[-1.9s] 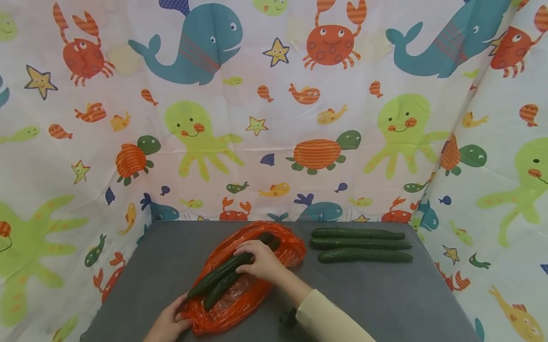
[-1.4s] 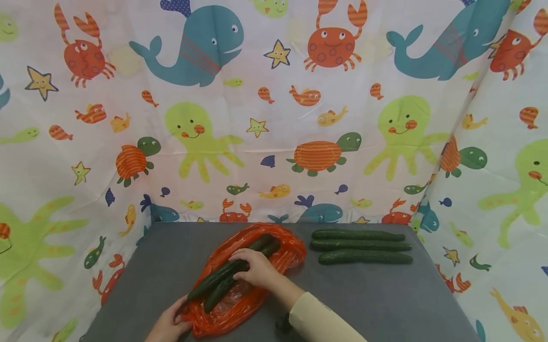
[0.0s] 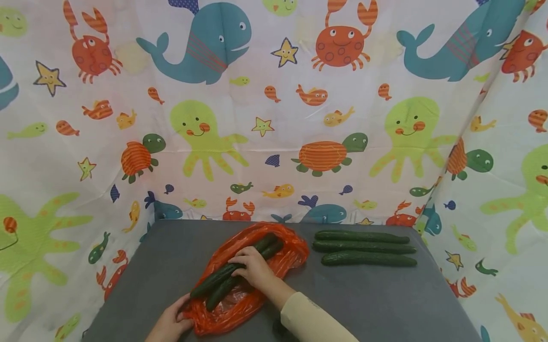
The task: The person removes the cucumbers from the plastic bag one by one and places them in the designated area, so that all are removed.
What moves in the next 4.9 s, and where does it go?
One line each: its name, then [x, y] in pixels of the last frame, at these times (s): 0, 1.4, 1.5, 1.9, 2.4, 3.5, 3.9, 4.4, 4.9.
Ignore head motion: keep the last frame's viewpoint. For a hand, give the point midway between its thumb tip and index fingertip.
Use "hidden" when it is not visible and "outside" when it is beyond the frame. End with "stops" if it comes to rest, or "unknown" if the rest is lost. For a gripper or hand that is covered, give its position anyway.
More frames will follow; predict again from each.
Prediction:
slender green cucumber: [231, 267] [230, 264] [233, 262] [253, 252] [279, 246] [318, 254] [331, 255] [344, 259] [356, 262]
right hand: [233, 265] [228, 265] [231, 263] [250, 251] [277, 247] [315, 253] [324, 255] [335, 259] [345, 261]

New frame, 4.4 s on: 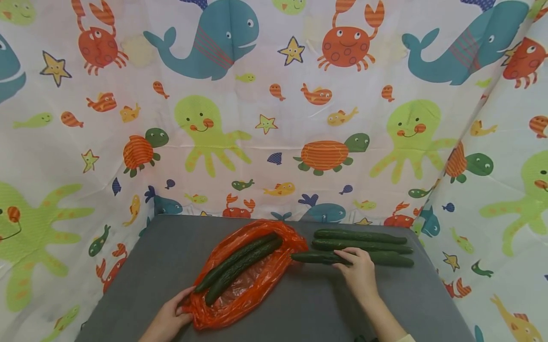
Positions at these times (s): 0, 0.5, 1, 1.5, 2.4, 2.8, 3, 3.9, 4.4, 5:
slender green cucumber: [344, 257] [355, 260] [365, 264] [368, 266] stops
right hand: [335, 257] [344, 259] [354, 263] [358, 265] [358, 267] [356, 263] [354, 259] [326, 250] [304, 248] [280, 250]

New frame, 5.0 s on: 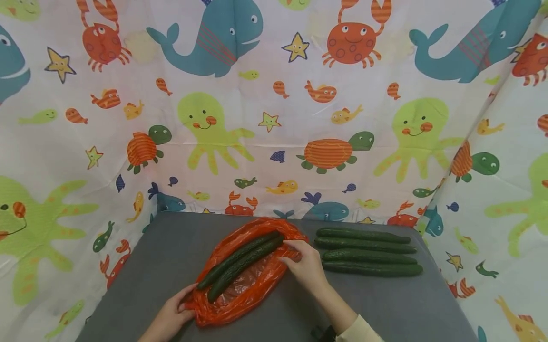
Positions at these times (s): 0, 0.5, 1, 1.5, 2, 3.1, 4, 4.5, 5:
right hand: [283, 249] [270, 250] [256, 252] [246, 255] [243, 261] [246, 269] [242, 259] [238, 257] [249, 259]

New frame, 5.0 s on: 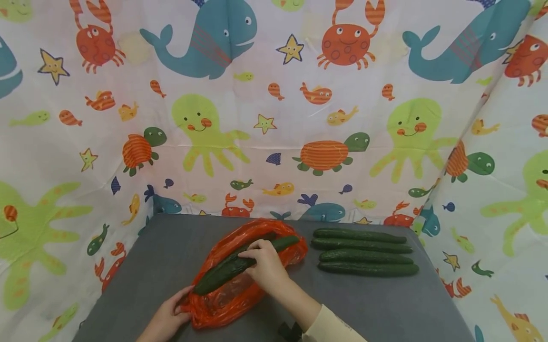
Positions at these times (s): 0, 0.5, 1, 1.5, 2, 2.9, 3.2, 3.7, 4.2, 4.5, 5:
curved green cucumber: [245, 261] [257, 263] [274, 265] [291, 267] [306, 268] [334, 272] [345, 275] [359, 276] [372, 281] stops
right hand: [244, 261] [256, 261] [270, 264] [286, 267] [301, 267] [327, 271] [337, 274] [350, 276] [362, 280] [361, 279] [359, 276]

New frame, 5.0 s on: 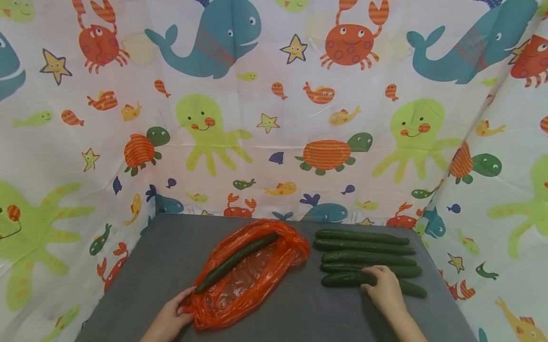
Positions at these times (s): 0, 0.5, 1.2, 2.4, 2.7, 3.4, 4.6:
tapered dark green cucumber: [235, 258] [235, 258] [235, 258] [235, 258] [235, 258] [235, 258] [241, 267]
right hand: [362, 277] [353, 266] [327, 250] [278, 248] [264, 251] [242, 260] [243, 264]

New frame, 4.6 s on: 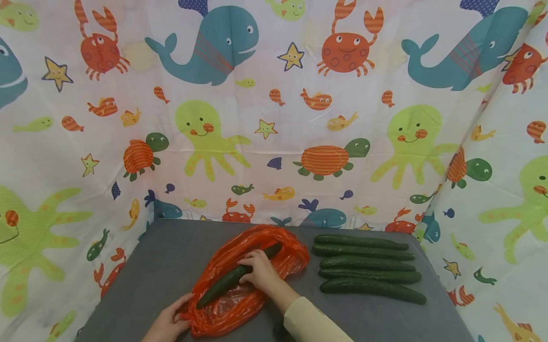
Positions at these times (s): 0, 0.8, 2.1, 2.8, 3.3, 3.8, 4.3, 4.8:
tapered dark green cucumber: [239, 273] [236, 269] [245, 267] [277, 269] [299, 275] [321, 283] [346, 293] [374, 304]
right hand: [241, 269] [238, 265] [247, 264] [277, 266] [299, 273] [319, 281] [343, 293] [366, 302]

